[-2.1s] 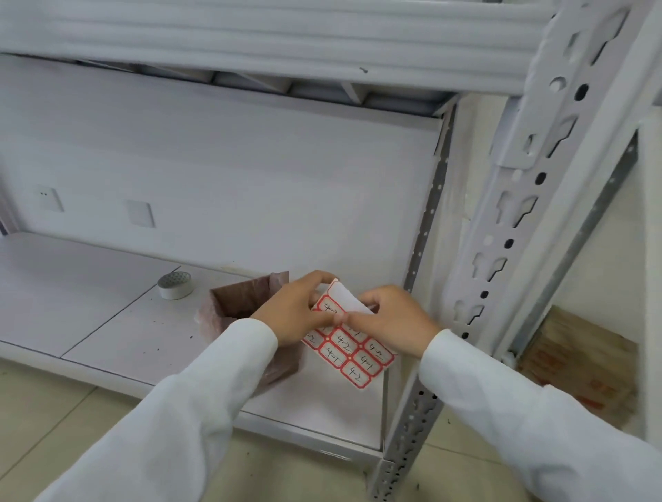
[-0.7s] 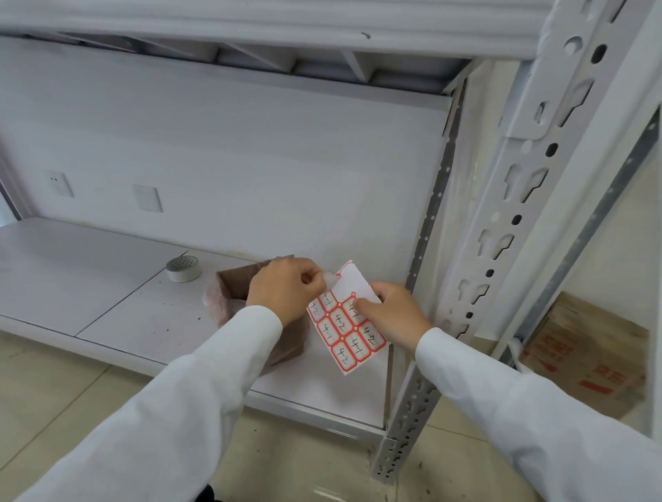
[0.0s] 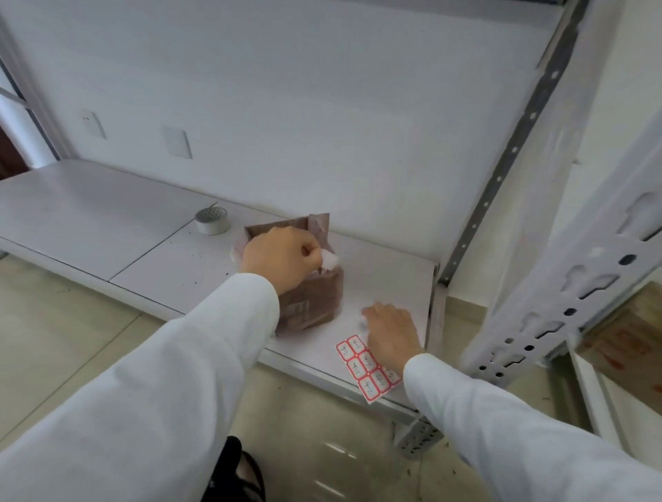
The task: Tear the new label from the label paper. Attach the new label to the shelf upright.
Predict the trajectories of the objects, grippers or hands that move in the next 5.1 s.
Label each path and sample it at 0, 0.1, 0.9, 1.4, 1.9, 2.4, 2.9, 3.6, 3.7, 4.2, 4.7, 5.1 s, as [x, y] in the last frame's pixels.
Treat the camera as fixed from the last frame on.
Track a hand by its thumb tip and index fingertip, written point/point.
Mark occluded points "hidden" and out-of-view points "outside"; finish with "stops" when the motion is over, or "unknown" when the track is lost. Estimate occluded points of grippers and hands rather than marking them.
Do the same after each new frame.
sheet of red-bordered labels: [372, 364] [369, 367] [390, 417] [390, 417] hidden hidden hidden hidden hidden hidden hidden hidden
red-bordered label marked 4-2: [328, 259] [324, 263] [460, 135] hidden hidden hidden hidden hidden hidden hidden hidden hidden
left hand: [314, 248]/[316, 254] [310, 249]/[312, 258] [468, 138]/[474, 155] unknown
right hand: [372, 331]/[365, 317] [364, 360]/[366, 360] [464, 121]/[449, 100] unknown

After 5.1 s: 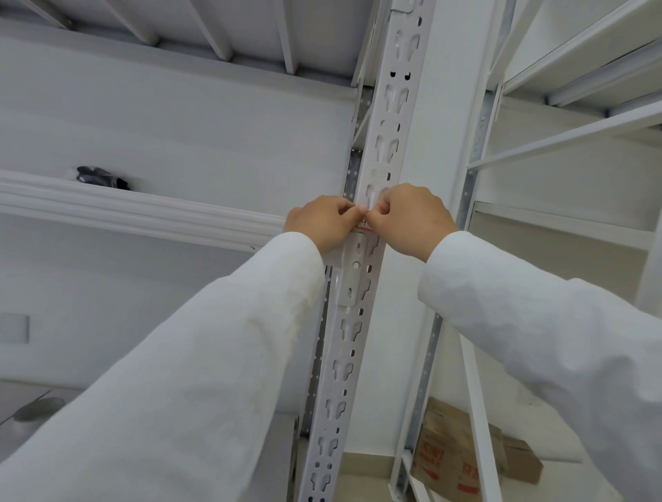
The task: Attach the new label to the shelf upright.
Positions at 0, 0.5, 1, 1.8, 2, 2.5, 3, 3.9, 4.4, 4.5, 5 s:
left hand: [363, 204]/[361, 223] [361, 202]/[356, 224] [360, 202]/[358, 220] [354, 204]/[358, 216] [354, 205]/[358, 214] [354, 206]/[358, 212] [351, 206]/[359, 215] [361, 204]/[358, 234] [373, 209]/[359, 223] [369, 211]/[360, 223] [344, 203]/[354, 220]
right hand: [370, 208]/[380, 221] [387, 209]/[394, 230] [405, 192]/[396, 206] [409, 217]/[375, 199] [412, 220]/[378, 199] [404, 265]/[382, 240] [399, 250]/[362, 222] [428, 241]/[390, 196] [417, 239]/[379, 191] [427, 243]/[388, 195] [360, 201]/[378, 224]

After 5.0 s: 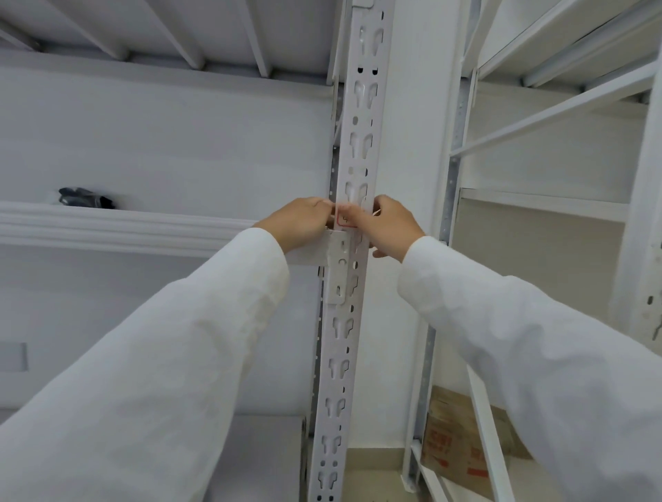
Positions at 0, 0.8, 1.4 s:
right hand: [339, 199]/[361, 220] [355, 225]/[359, 222] [334, 226]/[350, 214]

